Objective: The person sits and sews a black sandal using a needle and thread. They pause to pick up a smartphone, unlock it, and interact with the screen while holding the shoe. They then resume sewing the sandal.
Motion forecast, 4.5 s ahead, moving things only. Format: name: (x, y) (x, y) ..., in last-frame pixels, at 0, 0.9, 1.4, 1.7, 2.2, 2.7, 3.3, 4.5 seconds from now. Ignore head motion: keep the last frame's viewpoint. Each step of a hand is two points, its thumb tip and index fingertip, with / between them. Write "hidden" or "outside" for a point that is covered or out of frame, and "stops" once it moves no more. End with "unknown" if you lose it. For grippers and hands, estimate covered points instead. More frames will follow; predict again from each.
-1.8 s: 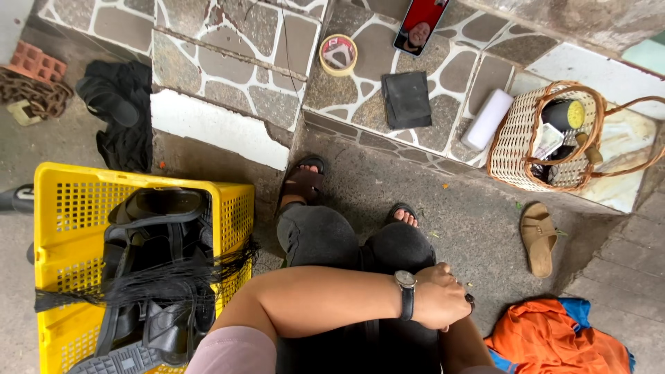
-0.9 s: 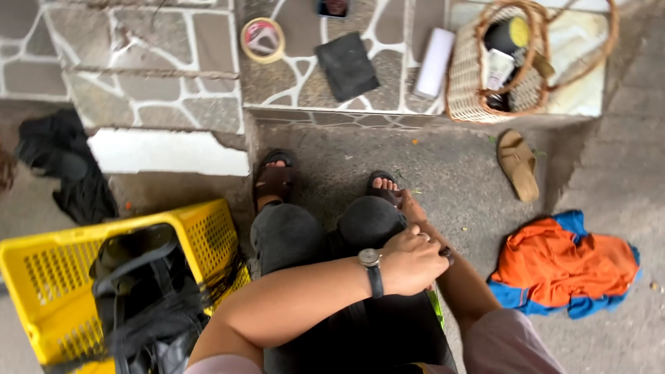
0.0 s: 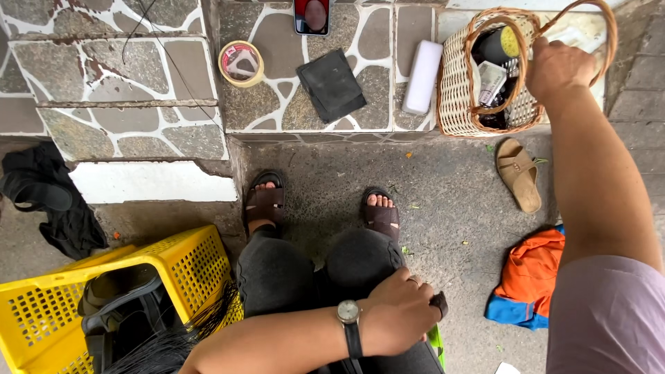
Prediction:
wooden-handled sewing awl: hidden hidden (421, 145) (409, 199) (500, 367) outside outside hidden
left hand: (421, 333)/(418, 325) (426, 355)/(433, 330) (429, 321)/(428, 317) (426, 335)/(424, 317) outside/(384, 353) outside outside outside
right hand: (535, 67)/(547, 58) (540, 72)/(554, 69) (415, 148)/(412, 134) (405, 209)/(405, 189) outside/(494, 363) outside outside outside

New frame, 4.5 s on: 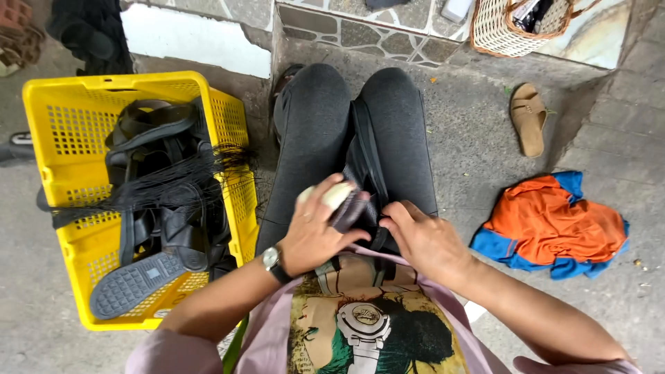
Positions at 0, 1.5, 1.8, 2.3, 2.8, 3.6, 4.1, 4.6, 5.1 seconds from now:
wooden-handled sewing awl: hidden hidden hidden hidden hidden (401, 275) (410, 250) (434, 256) hidden
black leather sandal: (366, 177) (344, 182) (348, 179) (337, 177) (334, 178) (361, 197) (367, 190) (371, 191) (366, 177)
left hand: (370, 237)/(366, 194) (353, 234)/(339, 224) (351, 244)/(341, 227) (344, 237)/(335, 227) (347, 232)/(337, 222) (317, 237)/(339, 214) (369, 273)/(391, 228) (359, 242)/(400, 218) (356, 244)/(384, 223)
right hand: (386, 227)/(387, 218) (380, 220)/(375, 223) (389, 217)/(382, 219) (380, 204)/(369, 214) (373, 209)/(363, 216) (394, 287)/(378, 281) (410, 248)/(409, 243) (415, 260)/(408, 254) (621, 203)/(623, 168)

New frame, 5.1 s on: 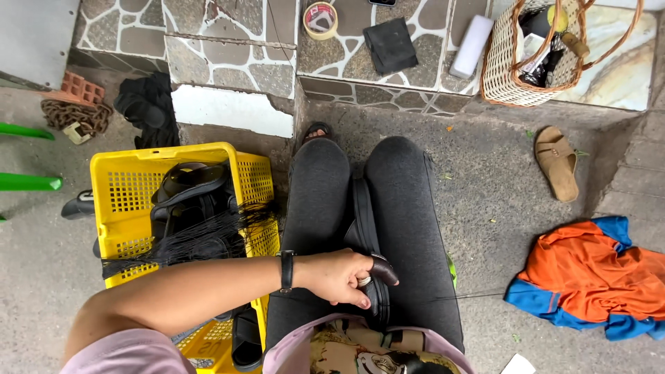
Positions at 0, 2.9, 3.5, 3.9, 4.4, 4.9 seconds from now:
wooden-handled sewing awl: hidden (442, 209) (459, 334) outside outside outside
black leather sandal: (366, 247) (368, 258) (373, 256) (379, 261) (377, 266) (376, 268)
strand of black thread: (447, 297) hidden hidden (439, 314) stops
left hand: (365, 306)/(395, 284) (375, 316)/(400, 318) (363, 318)/(390, 293) (375, 307)/(383, 281) (380, 327)/(399, 290) (374, 322)/(402, 291)
right hand: (662, 270)/(659, 230) (436, 212)/(433, 214) (433, 331)/(430, 321) outside/(389, 357) outside/(368, 333) outside/(361, 365)

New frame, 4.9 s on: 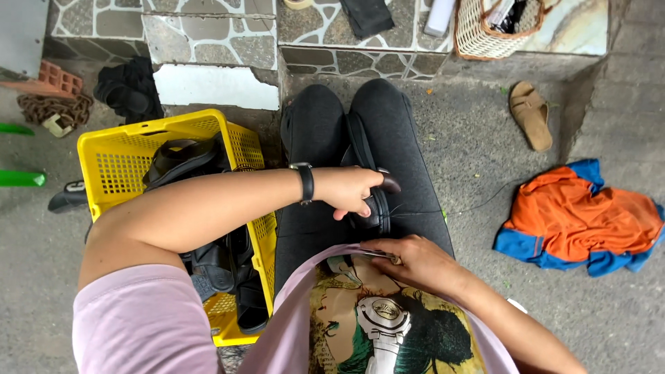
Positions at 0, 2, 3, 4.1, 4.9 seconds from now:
wooden-handled sewing awl: (391, 258) (501, 175) (418, 252) (415, 258) (414, 258)
black leather sandal: (366, 172) (348, 185) stops
strand of black thread: (424, 212) hidden (423, 142) (426, 153) (428, 155)
left hand: (368, 213)/(390, 192) (266, 225)/(250, 174) (343, 227)/(367, 237) (344, 226)/(366, 247) (346, 208)/(371, 230)
right hand: (375, 261)/(360, 248) (498, 187)/(503, 176) (393, 256)/(378, 231) (389, 268)/(374, 239) (386, 270)/(374, 238)

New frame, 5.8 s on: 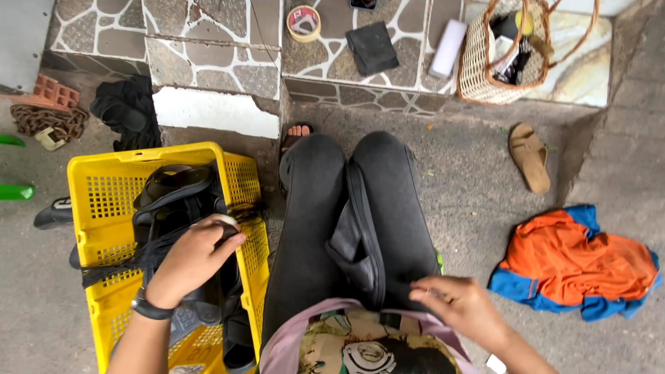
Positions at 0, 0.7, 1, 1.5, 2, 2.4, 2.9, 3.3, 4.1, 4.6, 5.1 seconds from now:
wooden-handled sewing awl: (439, 295) (441, 280) (405, 274) (416, 274) (393, 277) (402, 285) (398, 280) (402, 281) (400, 280) (401, 284) hidden
black leather sandal: (359, 239) (367, 230) (364, 223) (364, 224) (367, 224) (363, 227) (370, 229) (375, 228) (374, 227) (372, 231) (368, 230)
strand of black thread: (436, 200) (437, 202) (437, 203) (437, 203) (437, 203) (437, 202) (437, 200) (440, 199) (437, 197) (435, 196) (422, 274)
left hand: (237, 238)/(231, 246) (379, 294)/(368, 247) (379, 289)/(357, 252) (377, 294)/(360, 254) (388, 296)/(370, 256) (364, 285)/(353, 238) (379, 284)/(360, 282) (368, 260)/(362, 266) (367, 263)/(352, 263) (360, 262)/(344, 268) (353, 237)/(356, 237)
right hand: (415, 298)/(412, 282) (436, 294)/(433, 261) (417, 283)/(398, 270) (416, 281)/(389, 271) (402, 286)/(388, 274) (394, 294)/(399, 279) (398, 291)/(403, 283) (399, 293)/(403, 279) (396, 290)/(402, 278) (403, 299)/(399, 275) (452, 305)/(420, 283)

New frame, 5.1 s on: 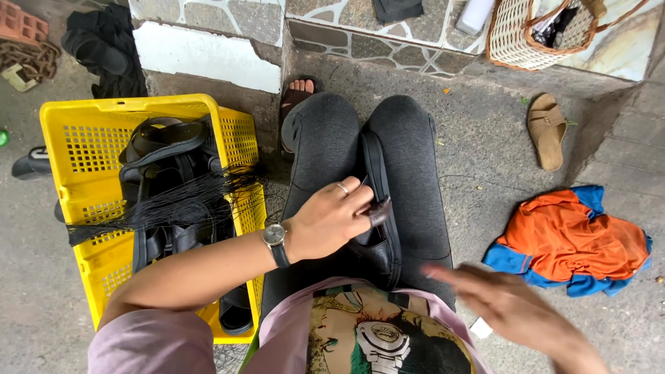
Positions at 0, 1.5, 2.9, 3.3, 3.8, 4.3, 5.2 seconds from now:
wooden-handled sewing awl: hidden hidden (430, 219) (414, 224) (416, 230) (416, 233) (420, 234)
black leather sandal: (378, 210) (381, 208) (386, 170) (386, 169) (390, 171) (391, 166) (397, 175)
strand of black thread: (431, 258) hidden (439, 181) (439, 181) (439, 181) (441, 183) (449, 188)
left hand: (361, 216)/(364, 216) (270, 161)/(280, 130) (396, 252)/(359, 220) (406, 246)/(381, 207) (369, 222)/(355, 209) (412, 219)/(411, 223) (386, 209)/(373, 210)

